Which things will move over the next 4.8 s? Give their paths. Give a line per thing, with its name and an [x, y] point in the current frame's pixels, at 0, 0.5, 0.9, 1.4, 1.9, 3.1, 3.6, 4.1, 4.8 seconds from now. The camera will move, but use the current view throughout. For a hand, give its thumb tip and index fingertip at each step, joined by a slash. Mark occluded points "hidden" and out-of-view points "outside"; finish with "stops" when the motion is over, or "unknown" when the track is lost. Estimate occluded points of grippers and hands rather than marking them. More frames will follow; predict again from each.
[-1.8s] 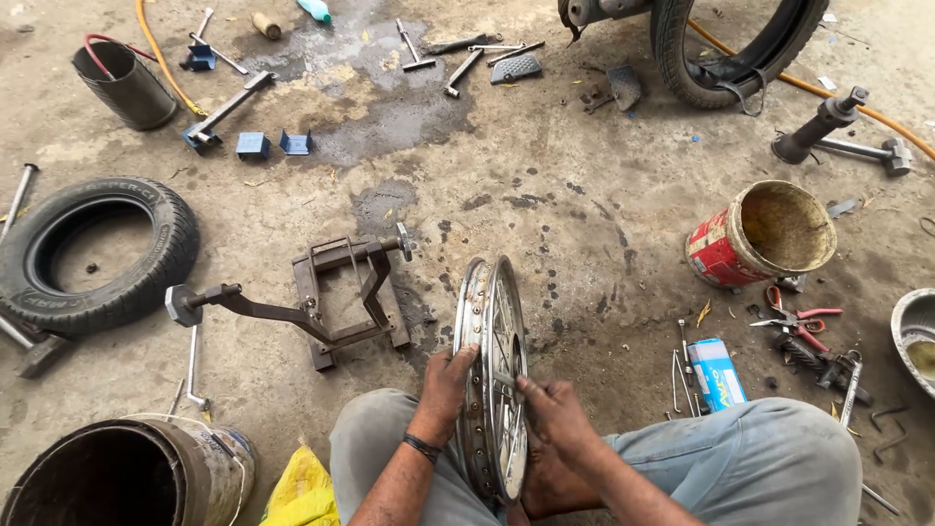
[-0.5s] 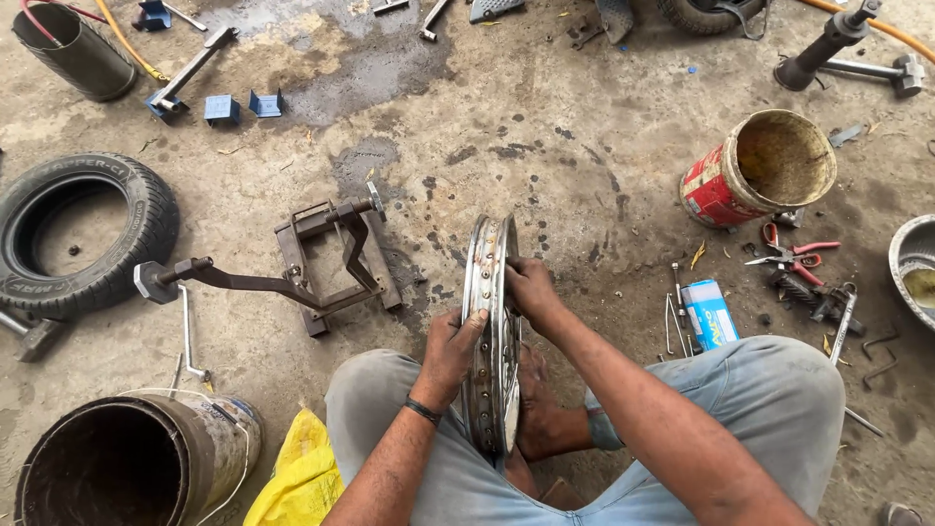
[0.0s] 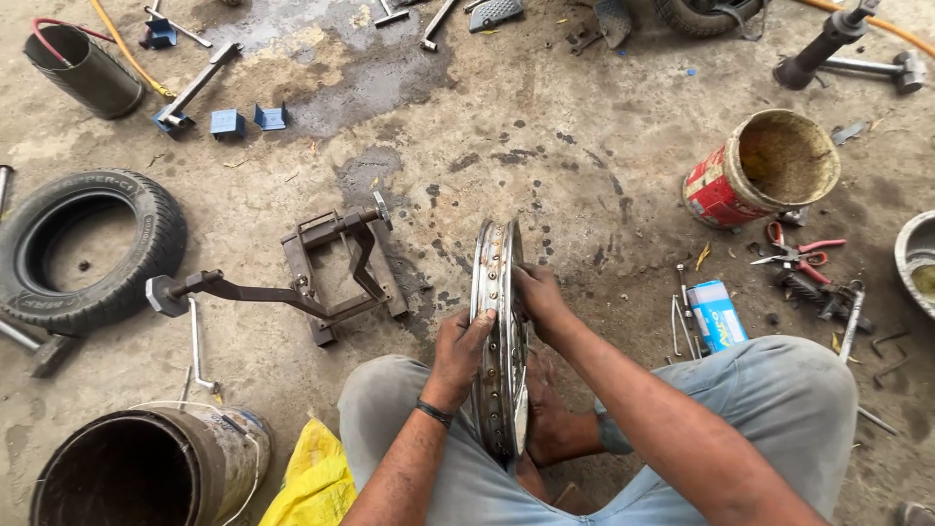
chrome spoked wheel rim: [498, 342] [497, 340] [490, 331] [498, 332] [488, 316] [493, 296] [489, 292] [480, 306] [481, 313]
small flat spoke wrench: hidden hidden [509, 347] [506, 368] hidden hidden [537, 256] [525, 281] [509, 317]
left hand: [489, 316]/[498, 326] [487, 312]/[498, 321] [474, 311]/[475, 338] [478, 317]/[485, 327] [451, 304]/[463, 321] [484, 284]/[500, 292] [490, 303]/[491, 310] [465, 282]/[471, 294] [472, 294]/[469, 304]
right hand: [520, 268]/[515, 285] [523, 275]/[520, 295] [521, 353]/[515, 372] [517, 370]/[518, 380] [513, 342]/[513, 342] [514, 339]/[506, 365] [553, 269]/[570, 293] [503, 290]/[500, 289] [518, 315]/[516, 316]

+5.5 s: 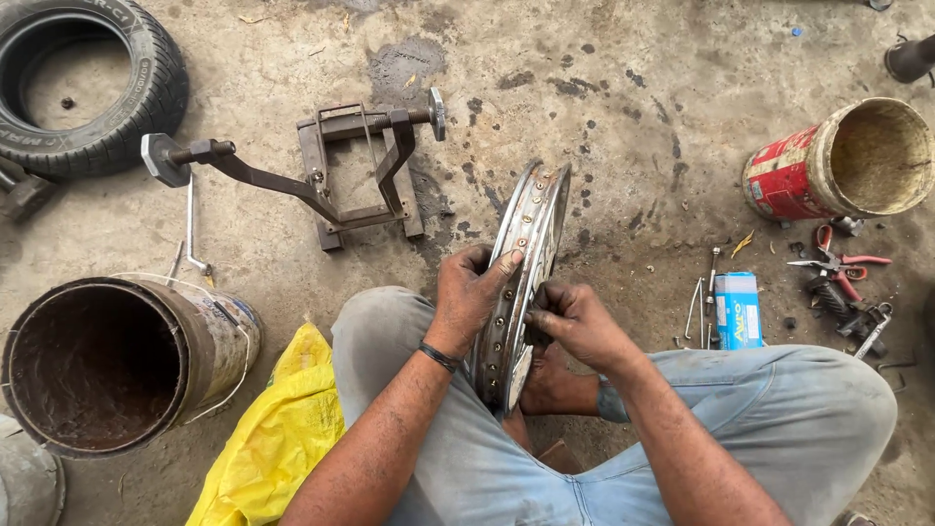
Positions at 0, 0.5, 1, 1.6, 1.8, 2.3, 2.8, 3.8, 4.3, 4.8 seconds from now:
small flat spoke wrench: [546, 285] [544, 286] [549, 274] [550, 245] [540, 312] hidden hidden [555, 269] [549, 264] [547, 303]
right hand: [528, 312]/[524, 307] [542, 298]/[541, 300] [554, 285]/[555, 284] [571, 247]/[569, 239] [540, 304]/[541, 308] [538, 313]/[538, 320] [535, 312]/[533, 313] [565, 271]/[567, 270] [568, 262]/[569, 254] [569, 309]/[567, 307]

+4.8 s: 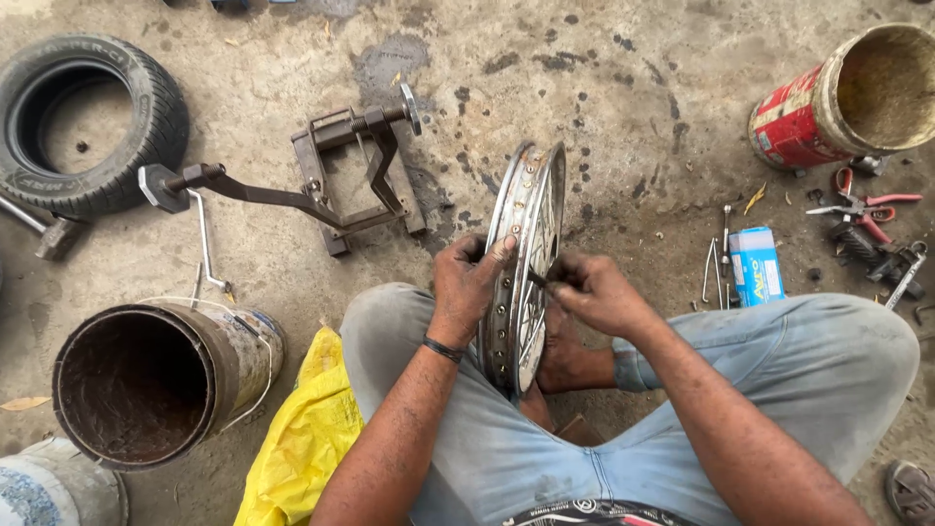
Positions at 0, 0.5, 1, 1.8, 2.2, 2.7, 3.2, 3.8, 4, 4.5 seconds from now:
small flat spoke wrench: [542, 282] [552, 254] [548, 250] [546, 232] [545, 243] [549, 235] [544, 220] [525, 289] [529, 257] [531, 254]
left hand: [511, 238]/[507, 245] [506, 237]/[507, 248] [508, 241]/[508, 247] [513, 237]/[507, 247] [508, 240]/[508, 244] [512, 244]/[508, 251] [509, 244]/[507, 249] [493, 256]/[494, 262] stops
right hand: [565, 286]/[562, 283] [557, 253]/[558, 257] [559, 251]/[562, 253] [567, 231]/[568, 219] [561, 248]/[560, 245] [569, 232]/[566, 223] [568, 224]/[566, 219] [524, 298]/[531, 301] [542, 263]/[542, 264] [549, 245]/[551, 243]

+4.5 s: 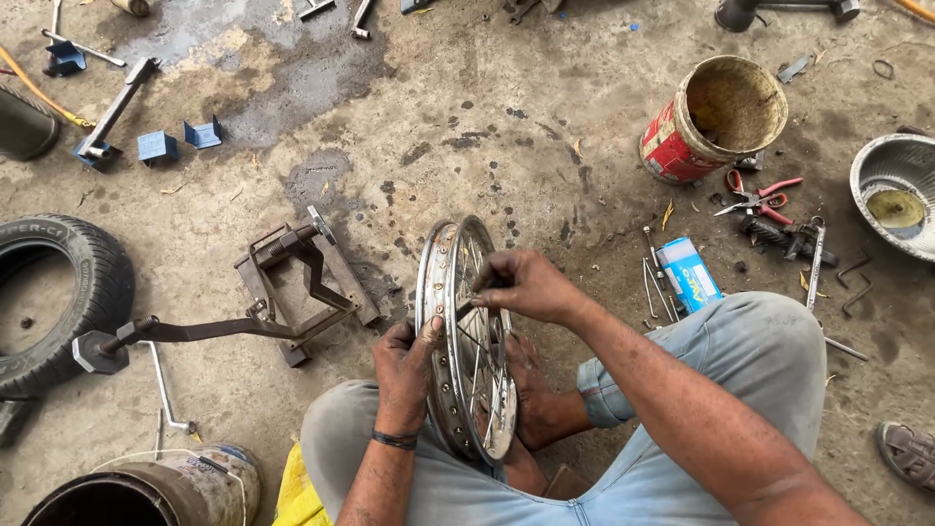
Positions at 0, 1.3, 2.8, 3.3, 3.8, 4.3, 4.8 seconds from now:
chrome spoked wheel rim: [465, 340] [473, 320] [453, 301] stops
small flat spoke wrench: [466, 308] [463, 293] [461, 318] [460, 320] [462, 321] [459, 322] [462, 330]
left hand: [435, 316]/[437, 320] [436, 311]/[437, 302] [414, 290]/[423, 295] stops
right hand: [480, 295]/[482, 293] [465, 289]/[467, 285] [439, 304]/[445, 303] [457, 294]/[458, 304] [443, 297]/[448, 304] [436, 306]/[447, 305] [439, 299]/[445, 306]

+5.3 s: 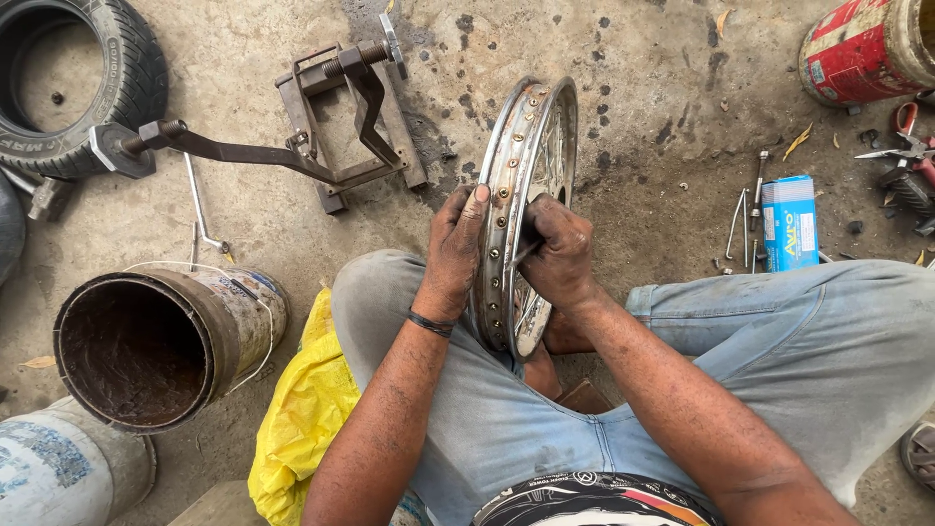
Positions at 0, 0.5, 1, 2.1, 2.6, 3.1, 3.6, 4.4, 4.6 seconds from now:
small flat spoke wrench: [526, 253] [524, 253] [523, 254] [559, 223] [537, 220] [536, 230] [513, 250] [529, 201] [513, 261]
left hand: [482, 193]/[499, 202] [479, 192]/[496, 200] [481, 193]/[501, 204] [491, 211]/[504, 201] [494, 211]/[499, 200] [498, 208]/[506, 202] [483, 215]/[492, 208] stops
right hand: [502, 218]/[514, 218] [500, 220]/[510, 216] [502, 217]/[512, 218] [566, 234]/[564, 228] [548, 222]/[551, 227] [539, 241]/[543, 240] [512, 255]/[522, 249] [548, 203]/[559, 203] [519, 252]/[525, 251]

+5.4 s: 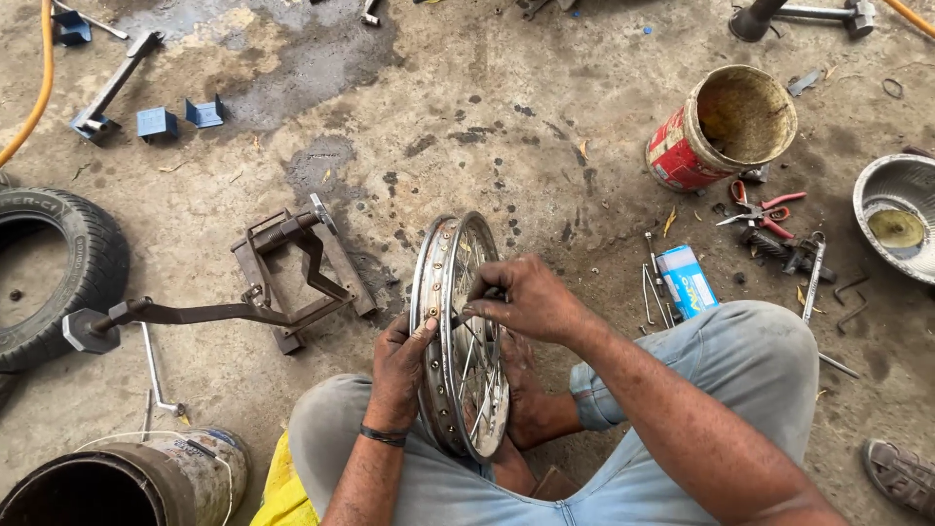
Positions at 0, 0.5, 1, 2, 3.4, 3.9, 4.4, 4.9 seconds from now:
chrome spoked wheel rim: [459, 336] [459, 346] [460, 330] [457, 322] [462, 323] [477, 328] [458, 324] [457, 329]
small flat spoke wrench: [462, 319] [470, 320] [472, 314] [466, 311] [473, 335] [503, 330] [475, 321] [477, 324]
left hand: [432, 328]/[439, 323] [434, 331]/[443, 327] [435, 326]/[444, 323] [433, 319]/[439, 315] [437, 317]/[443, 319] [463, 331]/[472, 353] [423, 309]/[440, 308] [427, 307]/[439, 307]
right hand: [484, 314]/[492, 311] [493, 317]/[499, 313] [494, 322]/[503, 318] [491, 304]/[501, 302] [479, 340]/[512, 346] [513, 333]/[511, 338] [441, 338]/[436, 326] [454, 339]/[447, 327]

